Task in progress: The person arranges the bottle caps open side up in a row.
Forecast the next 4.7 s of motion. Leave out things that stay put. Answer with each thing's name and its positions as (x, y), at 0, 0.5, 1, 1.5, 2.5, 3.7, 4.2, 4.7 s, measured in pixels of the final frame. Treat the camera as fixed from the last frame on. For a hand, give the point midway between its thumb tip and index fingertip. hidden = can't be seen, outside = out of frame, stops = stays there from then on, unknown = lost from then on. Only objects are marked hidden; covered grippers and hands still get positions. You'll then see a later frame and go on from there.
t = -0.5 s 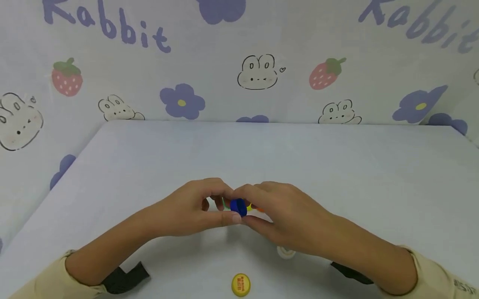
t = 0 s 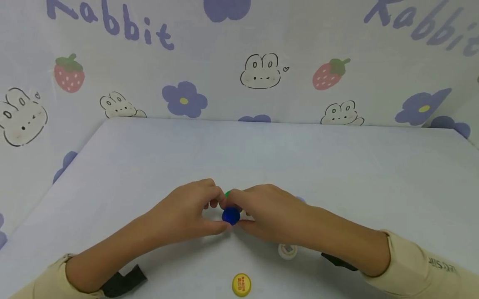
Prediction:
yellow bottle cap with red print: (241, 285) (241, 285) (241, 285) (241, 285) (241, 285) (245, 266) (246, 241) (250, 226)
left hand: (232, 214) (227, 218) (227, 214) (227, 213) (243, 270) (246, 259) (252, 232) (250, 216)
right hand: (237, 212) (238, 215) (245, 215) (247, 215) (262, 270) (255, 259) (254, 239) (258, 218)

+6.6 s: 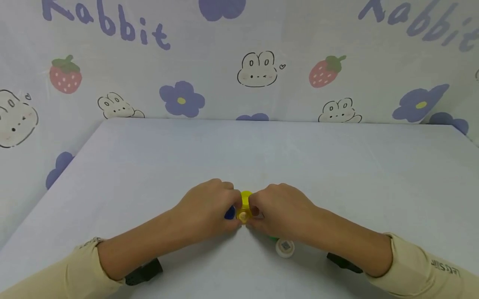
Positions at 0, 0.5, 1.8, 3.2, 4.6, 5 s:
green bottle cap: (273, 236) (273, 236) (273, 236) (273, 228) (263, 182) (264, 192)
left hand: (242, 211) (242, 212) (261, 228) (263, 228) (263, 186) (262, 196)
right hand: (256, 215) (258, 214) (282, 227) (281, 227) (270, 177) (269, 192)

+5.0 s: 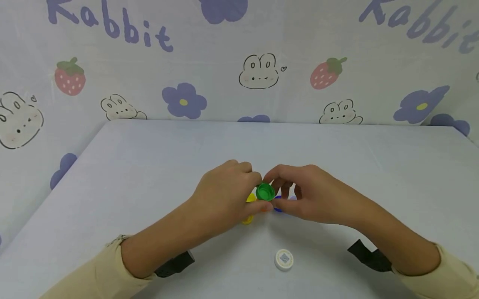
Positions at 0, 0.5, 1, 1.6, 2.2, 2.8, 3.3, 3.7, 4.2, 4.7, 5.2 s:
green bottle cap: (266, 193) (268, 221) (264, 218) (261, 215) stops
white bottle cap: (284, 259) (284, 259) (284, 259) (284, 259) (284, 259) (283, 259) (278, 256) (281, 230) (278, 206) stops
left hand: (264, 196) (262, 217) (258, 212) (258, 210) (272, 244) (275, 253) (275, 248) (275, 226) (270, 212) (275, 214) (277, 209)
right hand: (271, 192) (274, 218) (273, 219) (274, 215) (294, 242) (289, 259) (285, 252) (281, 230) (274, 210) (276, 214) (280, 207)

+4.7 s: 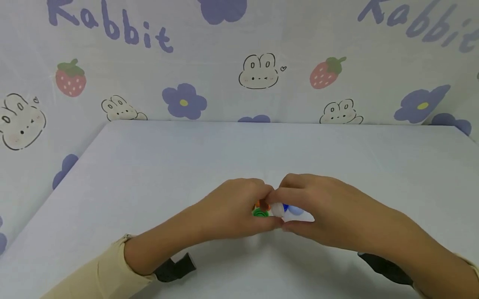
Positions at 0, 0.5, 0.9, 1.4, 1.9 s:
white bottle cap: (277, 208) (280, 204) (283, 212) (281, 227) (280, 221)
right hand: (277, 214) (280, 207) (283, 213) (284, 226) (288, 223)

